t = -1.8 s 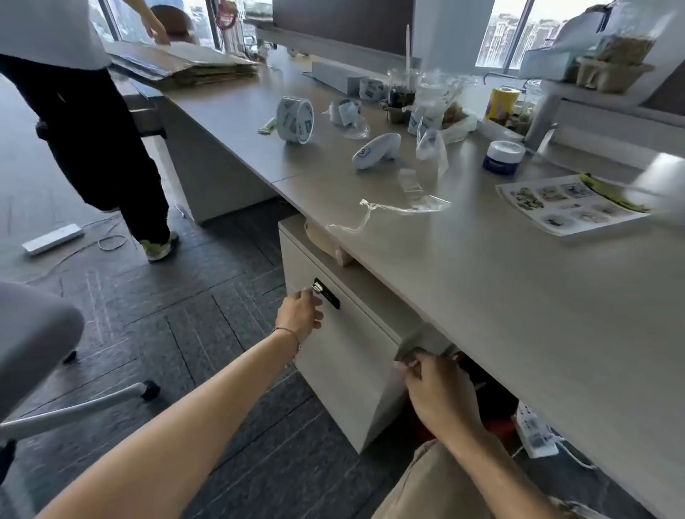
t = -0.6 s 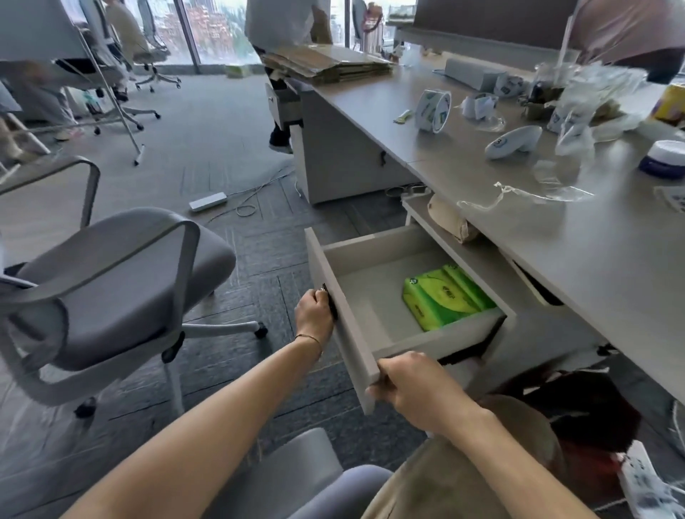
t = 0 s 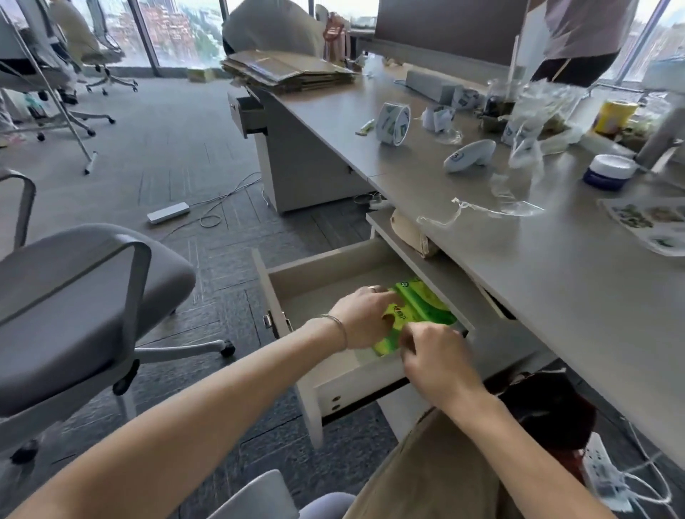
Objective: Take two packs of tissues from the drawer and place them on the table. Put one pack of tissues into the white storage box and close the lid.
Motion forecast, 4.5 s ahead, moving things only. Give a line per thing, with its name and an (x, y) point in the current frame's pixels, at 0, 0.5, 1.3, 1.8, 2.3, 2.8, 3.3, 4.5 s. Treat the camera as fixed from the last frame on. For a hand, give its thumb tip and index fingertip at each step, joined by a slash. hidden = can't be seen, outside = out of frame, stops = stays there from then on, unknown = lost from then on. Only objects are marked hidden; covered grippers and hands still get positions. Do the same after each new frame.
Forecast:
green tissue pack: (394, 323) (351, 316) (322, 312) (326, 320) (340, 296) (495, 204) outside outside
green tissue pack: (426, 303) (418, 296) (377, 292) (383, 288) (414, 258) (651, 210) outside outside
left hand: (389, 315)/(402, 302) (351, 330)/(365, 305) (306, 326)/(333, 301) (311, 344)/(354, 301) (349, 325)/(353, 258) (503, 242)/(510, 143) outside outside
right hand: (406, 340)/(401, 346) (386, 307)/(403, 287) (365, 319)/(383, 272) (376, 314)/(394, 249) (426, 299)/(431, 203) (669, 261)/(681, 124) outside outside

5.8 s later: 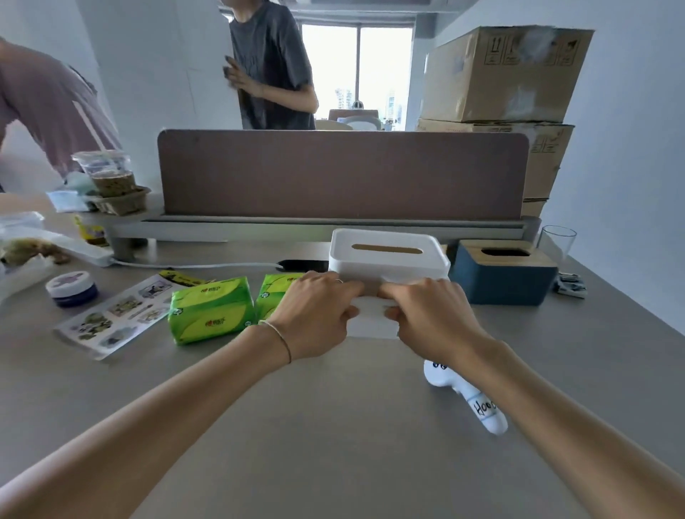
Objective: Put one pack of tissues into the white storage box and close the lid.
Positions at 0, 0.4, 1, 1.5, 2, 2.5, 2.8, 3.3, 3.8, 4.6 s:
green tissue pack: (212, 310) (212, 310) (212, 310) (212, 310) (212, 310) (212, 310) (212, 310) (212, 310) (193, 316) (190, 289)
white storage box: (383, 300) (313, 396) (301, 426) (317, 407) (317, 409) (314, 403) stops
white slotted lid: (386, 262) (315, 348) (295, 376) (306, 364) (303, 355) (209, 341) (82, 376) (12, 441) (27, 427) (27, 427)
left hand: (356, 299)/(362, 288) (279, 407)/(301, 377) (216, 352)/(225, 348) (250, 324)/(271, 321) (247, 321)/(263, 329) (192, 394)/(187, 292) (73, 415)/(74, 345) outside/(8, 415) (151, 340)/(155, 294) (178, 314)/(181, 260)
right hand: (393, 307)/(376, 295) (323, 409)/(322, 408) (286, 387)/(294, 352) (260, 379)/(266, 340) (260, 378)/(270, 336) (186, 380)/(194, 339) (53, 408)/(65, 364) (26, 443)/(4, 425) (180, 303)/(174, 294) (209, 316)/(196, 245)

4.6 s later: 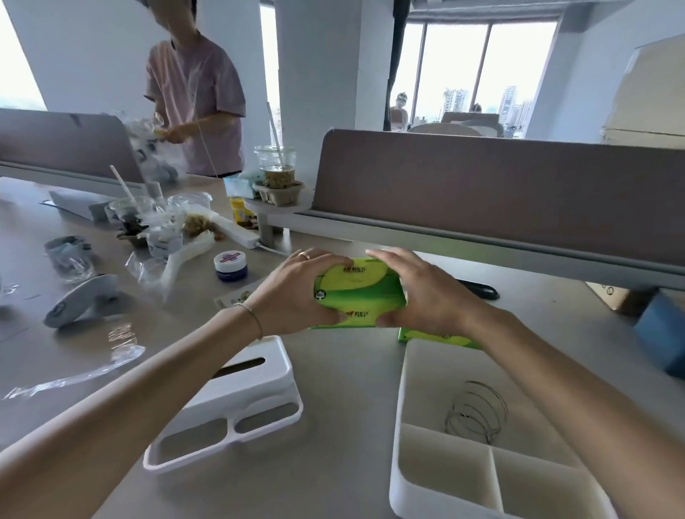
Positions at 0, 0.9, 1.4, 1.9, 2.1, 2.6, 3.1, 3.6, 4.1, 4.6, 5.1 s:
green tissue pack: (359, 293) (514, 398) (506, 414) stops
white slotted lid: (227, 396) (227, 396) (227, 396) (229, 406) (225, 403) (228, 392) (299, 357) (488, 387) (502, 415) (496, 420) (489, 408)
left hand: (344, 317)/(351, 262) (484, 410)/(502, 334) (473, 419)/(479, 348) (264, 386)/(274, 365) (214, 406)/(227, 374) (207, 403)/(210, 378) (264, 369)/(274, 341) (444, 388)/(455, 357) (470, 422)/(477, 391) (465, 422)/(470, 394) (491, 391)/(481, 349)
right hand: (375, 326)/(368, 249) (543, 429)/(530, 339) (515, 418)/(502, 347) (296, 374)/(290, 346) (252, 389)/(246, 363) (249, 401)/(232, 362) (331, 382)/(308, 328) (526, 429)/(498, 352) (541, 467)/(513, 383) (526, 480)/(507, 394) (503, 399)/(503, 350)

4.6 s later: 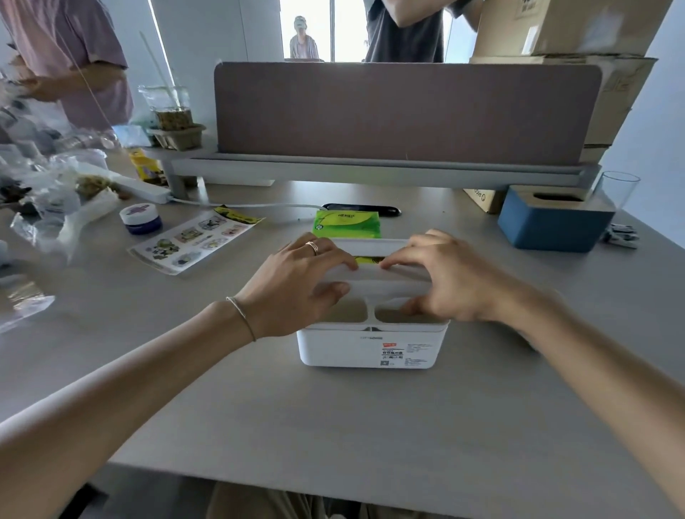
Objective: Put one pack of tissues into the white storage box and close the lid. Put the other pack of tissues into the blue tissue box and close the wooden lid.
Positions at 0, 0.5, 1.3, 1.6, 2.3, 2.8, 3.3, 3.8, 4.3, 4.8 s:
green tissue pack: (366, 261) (366, 261) (366, 261) (369, 260) (253, 150) (246, 175) (245, 181) stops
white storage box: (370, 326) (370, 326) (369, 327) (372, 329) (265, 213) (254, 223) (252, 227) (246, 216) stops
white slotted lid: (370, 278) (371, 277) (368, 278) (371, 277) (257, 171) (248, 189) stops
left hand: (346, 283)/(352, 266) (366, 259)/(365, 238) (316, 258)/(334, 230) (316, 263)/(330, 243) (211, 160)/(220, 140) (217, 181)/(221, 170) (216, 183)/(211, 174) (302, 183)/(310, 161) (486, 205)/(502, 182) (554, 228)/(544, 197)
right hand: (388, 309)/(379, 261) (374, 263)/(381, 235) (410, 259)/(416, 231) (413, 264)/(406, 251) (290, 166)/(287, 167) (262, 178)/(268, 184) (261, 183)/(270, 187) (347, 193)/(338, 177) (510, 204)/(496, 184) (563, 229)/(562, 200)

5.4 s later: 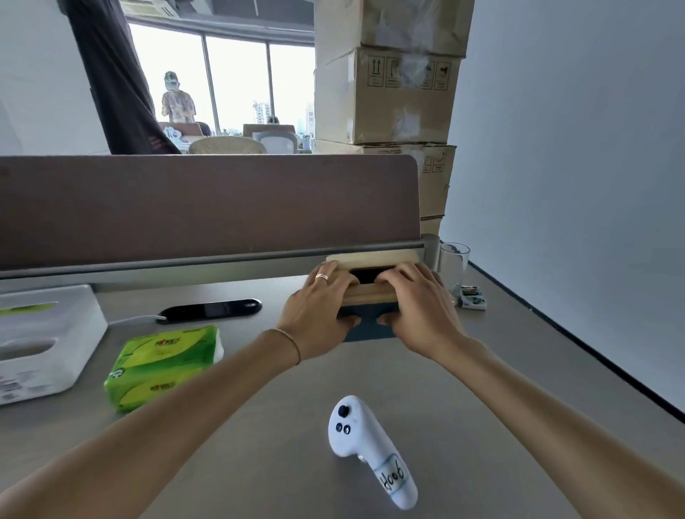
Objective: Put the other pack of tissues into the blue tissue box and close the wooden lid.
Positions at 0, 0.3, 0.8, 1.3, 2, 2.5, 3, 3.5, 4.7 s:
green tissue pack: (163, 366) (163, 366) (163, 366) (163, 366) (163, 366) (163, 366) (163, 366) (163, 366) (168, 345)
blue tissue box: (370, 319) (280, 389) outside outside outside (156, 514) stops
wooden slotted lid: (370, 275) (282, 325) (159, 447) (175, 440) (169, 424) outside outside outside outside
left hand: (357, 315)/(355, 282) (266, 389)/(264, 331) outside/(121, 466) outside/(86, 412) outside/(111, 418) outside outside outside (139, 381)/(148, 311)
right hand: (381, 321)/(379, 282) (297, 391)/(293, 336) outside/(159, 466) (97, 463)/(157, 500) (95, 443)/(144, 493) outside outside outside (190, 365)/(171, 324)

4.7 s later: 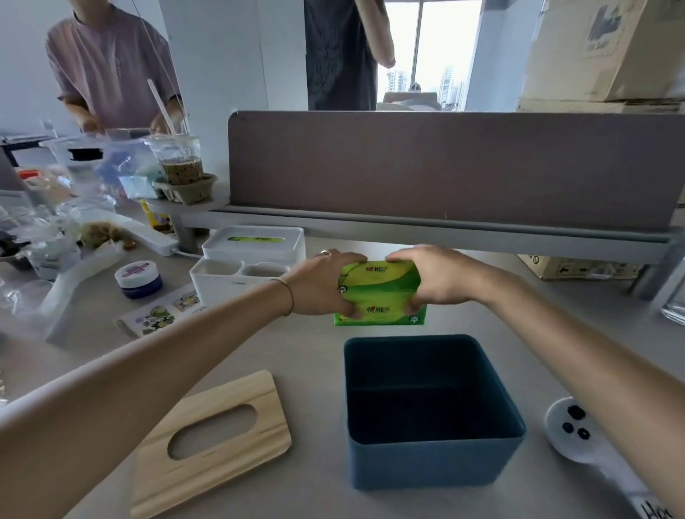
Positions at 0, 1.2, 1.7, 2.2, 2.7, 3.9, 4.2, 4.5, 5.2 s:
green tissue pack: (380, 292) (426, 382) (414, 404) (414, 388) stops
blue tissue box: (428, 412) (428, 412) (428, 412) (428, 412) (428, 412) (428, 412) (428, 412) (428, 412) (423, 452)
wooden slotted lid: (212, 437) (212, 437) (212, 437) (229, 419) (233, 408) (422, 375) (418, 374) (418, 373) (411, 360)
left hand: (361, 317)/(365, 258) (410, 438)/(413, 348) (394, 448)/(399, 364) outside/(197, 393) (179, 502)/(173, 380) (400, 462)/(398, 328) (395, 462)/(394, 332) (393, 454)/(396, 329) (386, 436)/(356, 330)
right hand: (406, 315)/(387, 274) (474, 438)/(431, 344) (393, 390)/(386, 358) (225, 411)/(220, 379) (237, 433)/(223, 370) (510, 488)/(439, 326) (503, 479)/(433, 328) (501, 483)/(435, 336) (477, 437)/(473, 326)

